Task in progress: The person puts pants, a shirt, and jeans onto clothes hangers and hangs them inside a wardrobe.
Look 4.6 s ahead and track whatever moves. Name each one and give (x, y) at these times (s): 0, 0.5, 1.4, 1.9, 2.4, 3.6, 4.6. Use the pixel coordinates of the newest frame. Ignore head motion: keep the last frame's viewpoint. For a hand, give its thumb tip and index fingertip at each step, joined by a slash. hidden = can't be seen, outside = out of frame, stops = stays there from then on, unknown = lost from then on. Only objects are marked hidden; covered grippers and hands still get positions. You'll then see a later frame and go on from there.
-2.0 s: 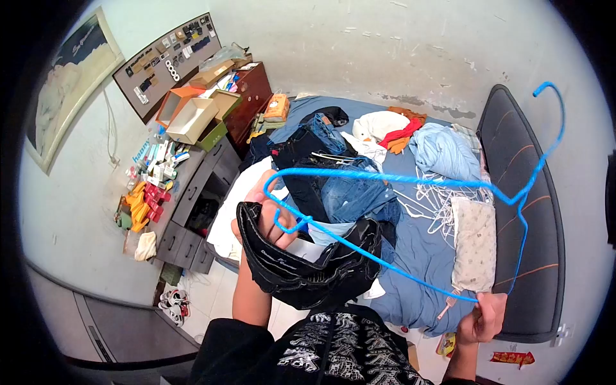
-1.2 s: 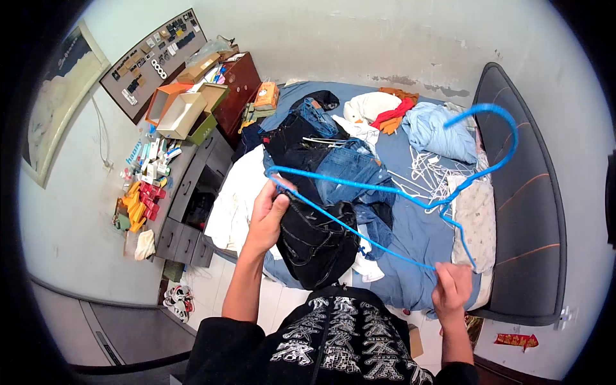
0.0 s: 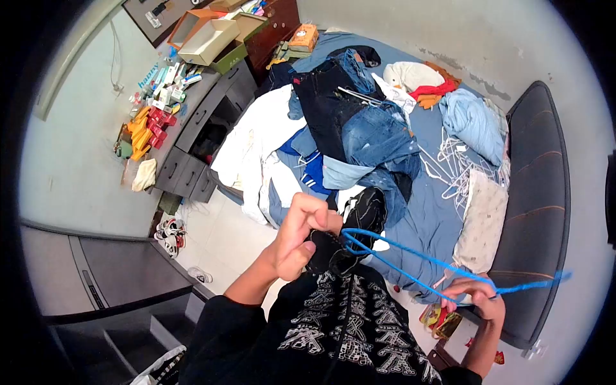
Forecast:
black jeans: (348, 236) (359, 222) (352, 218) (305, 205) (389, 242) (407, 267) (379, 262)
blue clothes hanger: (433, 269) (429, 264) (414, 70) (307, 46) (315, 83) (330, 137) (301, 159)
left hand: (313, 245)/(321, 216) (323, 236)/(341, 215) (231, 134)/(254, 145) (158, 153)/(176, 158) (178, 158)/(197, 164) (194, 137)/(210, 158) (179, 142)/(198, 147)
right hand: (478, 292)/(447, 294) (483, 284)/(452, 286) (391, 158)/(382, 151) (388, 160)/(384, 150) (483, 240)/(488, 236) (491, 291)/(500, 275) (455, 289)/(486, 266)

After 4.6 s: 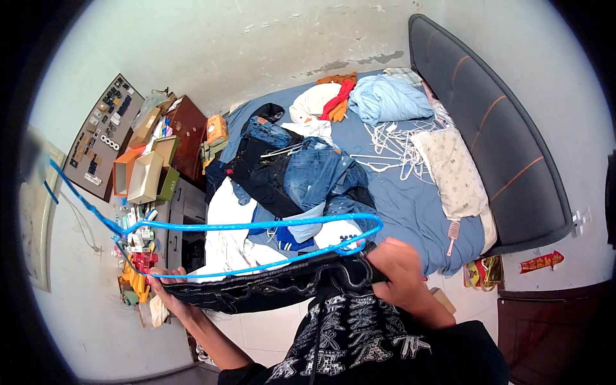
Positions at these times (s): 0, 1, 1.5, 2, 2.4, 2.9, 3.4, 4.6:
black jeans: (274, 286) (265, 284) (195, 371) outside outside outside outside outside
blue clothes hanger: (217, 245) (210, 235) (144, 349) outside outside hidden hidden hidden
left hand: (144, 272)/(156, 271) (148, 281)/(164, 286) outside outside outside unknown
right hand: (361, 271)/(355, 241) (342, 249)/(344, 199) (173, 294)/(183, 292) (140, 367)/(152, 363) outside outside unknown

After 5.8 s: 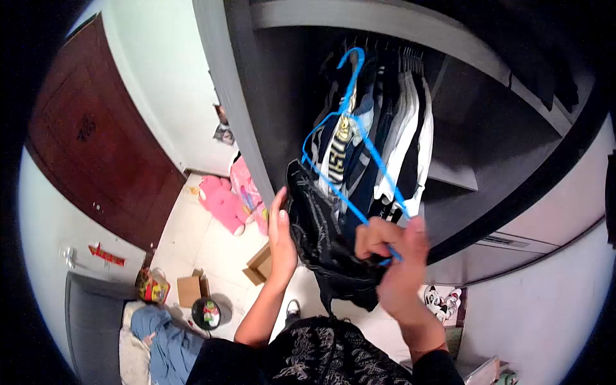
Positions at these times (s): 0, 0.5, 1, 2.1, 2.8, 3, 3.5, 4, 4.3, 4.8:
black jeans: (327, 245) (286, 165) (315, 155) (334, 166) (325, 142) (325, 142) hidden hidden hidden hidden
blue clothes hanger: (351, 154) (296, 107) (324, 66) (347, 84) (354, 111) hidden hidden hidden hidden hidden
left hand: (282, 207)/(285, 189) (291, 207)/(273, 181) (327, 162)/(318, 142) (332, 100)/(338, 100) (381, 214)/(383, 197) (386, 323)/(392, 319) outside outside outside outside
right hand: (423, 206)/(391, 249) (318, 129)/(316, 159) (324, 71)/(316, 95) (348, 100)/(339, 112) (410, 319)/(411, 316) (384, 384)/outside outside outside outside outside

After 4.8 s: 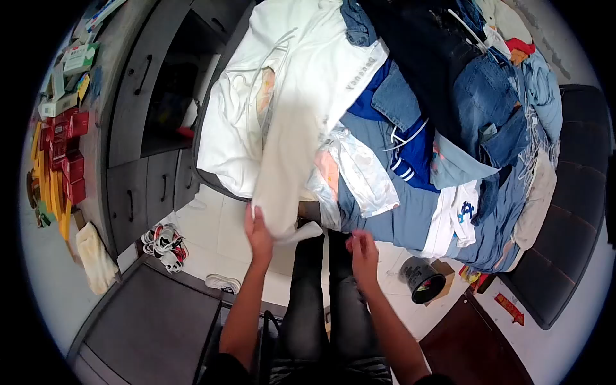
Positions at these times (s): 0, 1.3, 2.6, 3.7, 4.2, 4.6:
white pants: (289, 106) (359, 169) (386, 171) (352, 182) (351, 186) (371, 206)
white clothes hanger: hidden hidden (326, 234) (468, 190) (427, 180) (531, 217)
left hand: (260, 207)/(262, 198) (265, 166)/(248, 149) (318, 230)/(308, 221) (320, 183)/(309, 177) (309, 144)/(301, 142) (396, 229)/(385, 213)
right hand: (356, 234)/(353, 233) (432, 215)/(441, 211) (572, 99)/(584, 98) (476, 218)/(464, 219) (446, 214)/(430, 217) (533, 281)/(519, 274)

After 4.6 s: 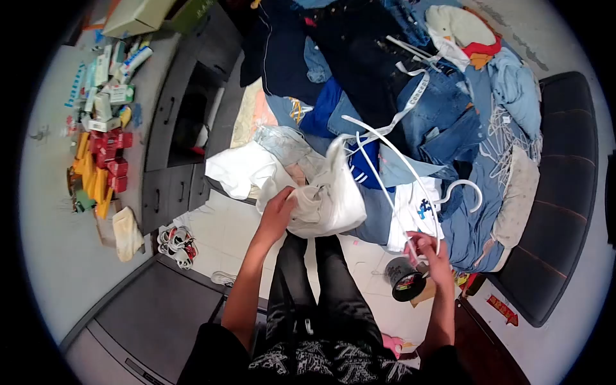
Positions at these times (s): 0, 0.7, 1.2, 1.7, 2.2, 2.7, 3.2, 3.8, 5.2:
white pants: (313, 197) hidden hidden hidden outside hidden hidden outside hidden
white clothes hanger: (404, 188) outside hidden hidden hidden hidden hidden hidden hidden
right hand: (419, 238)/(407, 233) outside outside unknown

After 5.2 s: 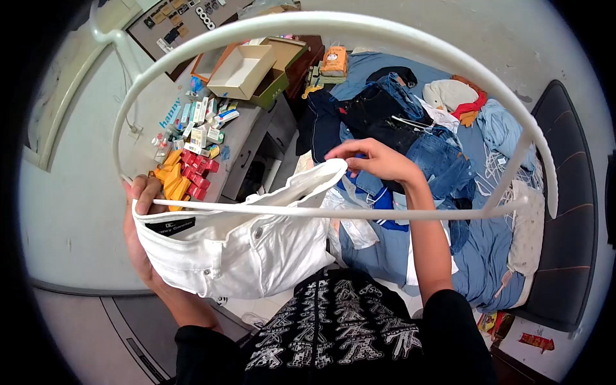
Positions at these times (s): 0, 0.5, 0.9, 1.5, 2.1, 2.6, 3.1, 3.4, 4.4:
white pants: (245, 243) (218, 221) (189, 206) (220, 214) (298, 228) (317, 284) (322, 285) (312, 277) (310, 234)
white clothes hanger: (289, 96) (163, 42) (84, 44) (112, 14) (216, 58) (294, 227) (304, 216) (311, 200) (273, 141)
left hand: (128, 180)/(134, 190) (68, 133)/(75, 135) (41, 129)/(52, 111) (55, 123)/(62, 123) (104, 155)/(112, 160) (128, 206)/(137, 214) (141, 193)/(146, 200) (156, 188)/(163, 199) (148, 198)/(161, 210)
right hand: (345, 161)/(328, 156) (331, 152)/(324, 150) (325, 157)/(321, 158) (349, 143)/(329, 131) (419, 181)/(416, 162) (436, 271)/(448, 279) (438, 270)/(451, 262) (426, 259)/(418, 217) (416, 174)/(396, 144)

